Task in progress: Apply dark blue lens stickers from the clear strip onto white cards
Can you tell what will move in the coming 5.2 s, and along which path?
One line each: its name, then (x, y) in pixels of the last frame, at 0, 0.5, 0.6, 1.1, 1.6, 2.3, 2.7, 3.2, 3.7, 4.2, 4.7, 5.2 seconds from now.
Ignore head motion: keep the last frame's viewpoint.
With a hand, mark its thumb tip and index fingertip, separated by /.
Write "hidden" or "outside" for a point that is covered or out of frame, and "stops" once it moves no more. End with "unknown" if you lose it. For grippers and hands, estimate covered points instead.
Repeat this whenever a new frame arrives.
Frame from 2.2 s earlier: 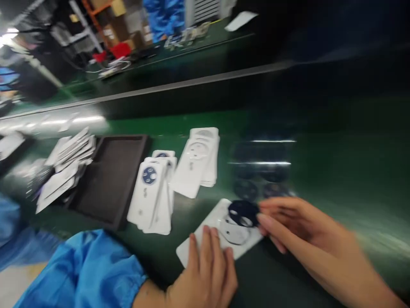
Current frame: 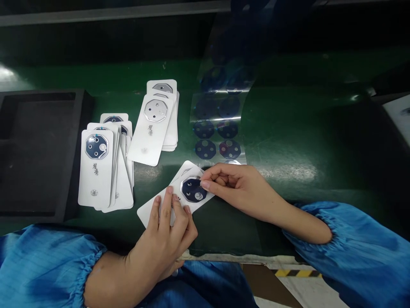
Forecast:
white phone-shaped card: (174, 199) (174, 199) (173, 199) (173, 199) (173, 199) (171, 195) (188, 171) (90, 176) (93, 171) stops
dark blue lens sticker: (194, 190) (194, 189) (193, 189) (194, 189) (193, 189) (190, 184) (207, 165) (88, 155) (93, 149) stops
white phone-shaped card: hidden hidden hidden hidden hidden hidden (172, 206) (174, 202) (179, 202) (177, 202) (180, 204) (187, 219)
dark blue lens sticker: hidden hidden hidden hidden hidden hidden hidden hidden hidden hidden (231, 172) (182, 197)
clear strip of blue stickers: (219, 107) (219, 107) (219, 107) (219, 107) (219, 107) (219, 107) (219, 107) (219, 107) (234, 37) (277, 13) (228, 92) (228, 92)
left hand: (185, 252)/(189, 211) (185, 254)/(189, 211) (185, 254)/(189, 211) (183, 250)/(189, 210) (182, 254)/(189, 211) (184, 255)/(187, 207) (190, 259)/(214, 224) (193, 258)/(215, 237) (192, 256)/(203, 214) (193, 260)/(208, 218) (204, 277)/(210, 219) (189, 197)/(188, 196)
right hand: (201, 183)/(201, 185) (202, 182)/(201, 185) (202, 182)/(201, 186) (202, 183)/(202, 186) (203, 184)/(201, 187) (196, 172)/(204, 176) (215, 156)/(217, 165) (65, 153)/(79, 145) (208, 145)/(200, 131) (204, 159)/(191, 160) (328, 157)/(244, 179) (218, 205)/(198, 193)

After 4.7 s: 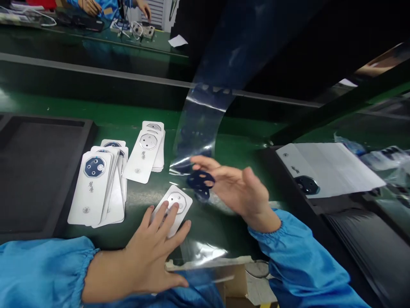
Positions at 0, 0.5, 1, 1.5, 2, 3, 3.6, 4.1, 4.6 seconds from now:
white phone-shaped card: (167, 217) (173, 227) (173, 227) (180, 218) (176, 218) (175, 219) (175, 220) (175, 219) (174, 223)
dark blue lens sticker: (201, 181) (171, 201) (181, 208) (189, 197) (188, 204) stops
left hand: (188, 284)/(190, 224) (176, 202)/(175, 204) (183, 213)/(178, 213) (185, 247)/(188, 228) (178, 240)/(180, 233) (180, 237)/(181, 230) (182, 236)/(182, 229) (179, 229)/(185, 220) (176, 228)/(186, 214)
right hand: (234, 170)/(208, 185) (195, 205)/(182, 196) (192, 203)/(186, 199) (196, 197)/(196, 194) (193, 197)/(193, 200) (194, 200)/(194, 201) (192, 199)/(194, 201) (191, 198)/(191, 202) (187, 198)/(196, 197)

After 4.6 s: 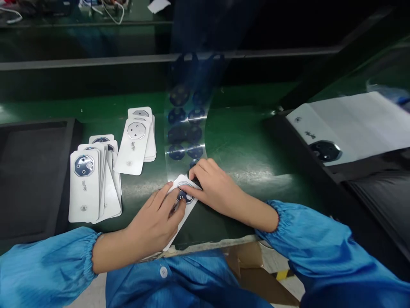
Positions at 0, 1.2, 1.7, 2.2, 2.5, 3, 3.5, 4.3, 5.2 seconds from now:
white phone-shaped card: (174, 210) (90, 185) stops
dark blue lens sticker: (185, 193) (90, 162) (86, 164) stops
white phone-shaped card: (133, 146) (133, 146) (133, 146) (133, 146) (133, 146) (133, 146) (133, 157) (159, 229) (158, 229)
dark blue lens sticker: hidden hidden hidden hidden hidden (161, 202) (183, 167) (159, 208) (158, 207)
clear strip of blue stickers: (190, 98) (190, 98) (204, 53) (205, 71) (192, 69) (192, 132) stops
left hand: (174, 216)/(183, 201) (187, 288)/(198, 254) (188, 243)/(189, 206) (185, 233)/(186, 200) (188, 233)/(185, 198) (168, 202)/(168, 201) (171, 204)/(159, 174) (179, 264)/(175, 262) (173, 253)/(179, 237)
right hand: (182, 185)/(193, 183) (63, 165)/(71, 153) (190, 170)/(186, 156) (195, 178)/(190, 176) (230, 159)/(209, 186) (168, 197)/(161, 185) (186, 162)/(183, 146) (158, 198)/(163, 200) (157, 199)/(159, 202)

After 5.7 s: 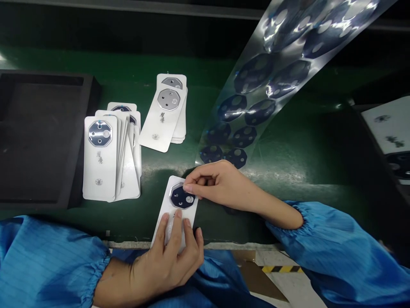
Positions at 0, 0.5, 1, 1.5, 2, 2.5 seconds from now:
right hand: (184, 188)/(184, 191) (183, 187)/(183, 190) (183, 187)/(183, 190) (183, 186)/(182, 190) (183, 186)/(182, 189) (184, 185)/(191, 179)

